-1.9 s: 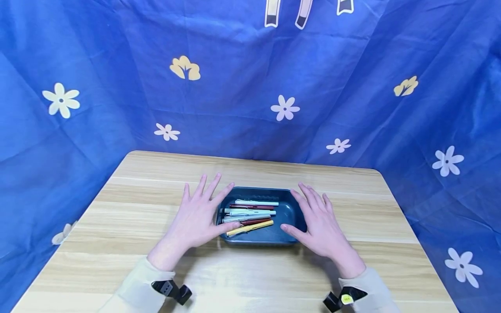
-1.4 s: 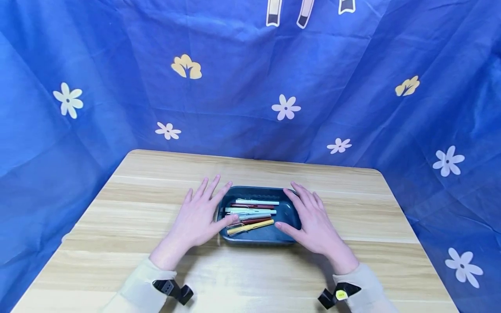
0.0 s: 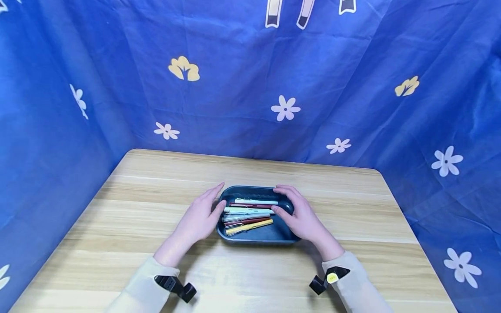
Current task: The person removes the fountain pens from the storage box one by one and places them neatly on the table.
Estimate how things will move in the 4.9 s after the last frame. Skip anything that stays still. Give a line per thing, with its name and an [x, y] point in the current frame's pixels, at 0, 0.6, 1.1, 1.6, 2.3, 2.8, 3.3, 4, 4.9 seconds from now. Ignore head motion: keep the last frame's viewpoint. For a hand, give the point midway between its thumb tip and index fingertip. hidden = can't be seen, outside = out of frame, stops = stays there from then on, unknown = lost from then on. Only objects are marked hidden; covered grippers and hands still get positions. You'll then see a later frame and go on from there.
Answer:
right hand: [260, 199] [257, 200] [256, 200] [252, 201] [249, 204] [250, 206] [249, 206] [248, 205] [248, 200]

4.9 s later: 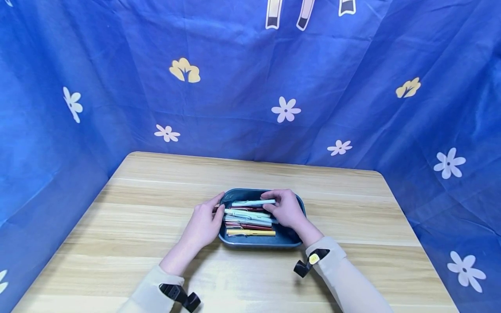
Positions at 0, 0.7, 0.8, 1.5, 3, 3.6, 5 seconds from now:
pale mint fountain pen: [254, 203] [254, 202] [255, 201] [264, 197] [314, 197] [335, 196] [330, 208]
right hand: [249, 202] [249, 202] [250, 201] [261, 197] [312, 198] [333, 198] [326, 210]

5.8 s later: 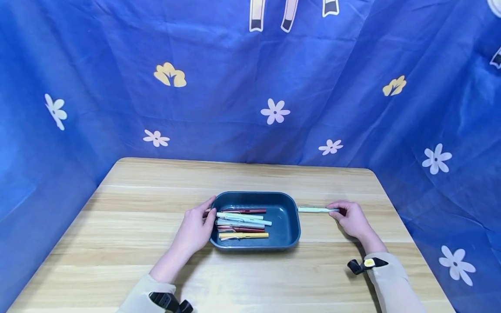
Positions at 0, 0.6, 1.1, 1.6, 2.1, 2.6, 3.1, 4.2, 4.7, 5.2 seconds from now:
right hand: [316, 211] [316, 210] [316, 207] [308, 202] [301, 198] [292, 197] [283, 195] [266, 197] [260, 197] [254, 199]

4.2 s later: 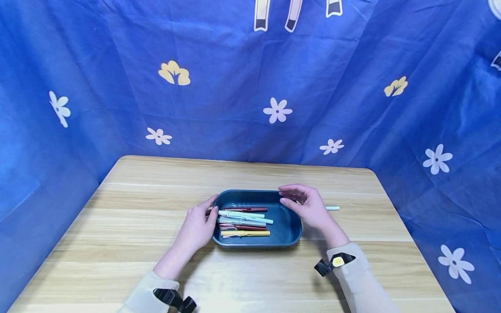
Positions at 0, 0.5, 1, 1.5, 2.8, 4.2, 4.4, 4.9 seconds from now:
right hand: [268, 196] [262, 195] [256, 197] [249, 201] [239, 211] [238, 204] stops

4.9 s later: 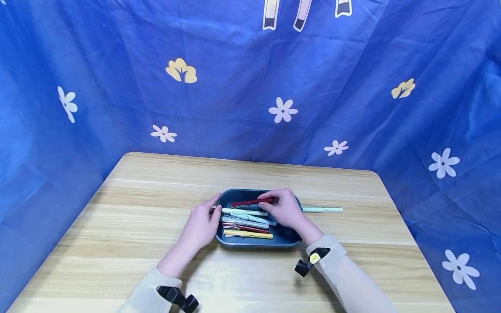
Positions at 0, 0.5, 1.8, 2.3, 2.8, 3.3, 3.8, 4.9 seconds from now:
dark red fountain pen: [253, 202] [256, 199] [276, 201] [286, 201] [298, 201] [310, 202] [322, 205] [332, 211]
right hand: [245, 203] [250, 201] [272, 202] [284, 203] [295, 202] [308, 203] [320, 206] [330, 213]

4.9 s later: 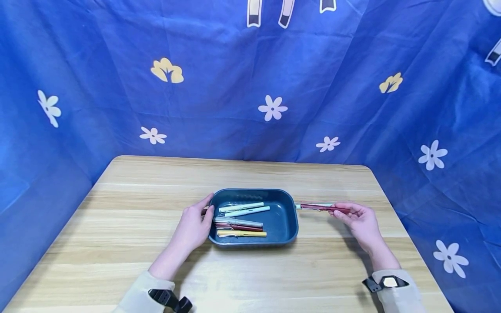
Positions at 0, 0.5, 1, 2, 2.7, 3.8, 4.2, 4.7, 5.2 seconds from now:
dark red fountain pen: [325, 208] [322, 212] [321, 213] [320, 212] [319, 213] [308, 214] stops
right hand: [323, 209] [319, 214] [315, 215] [313, 214] [314, 213] [307, 200] [295, 200] [279, 202] [266, 201]

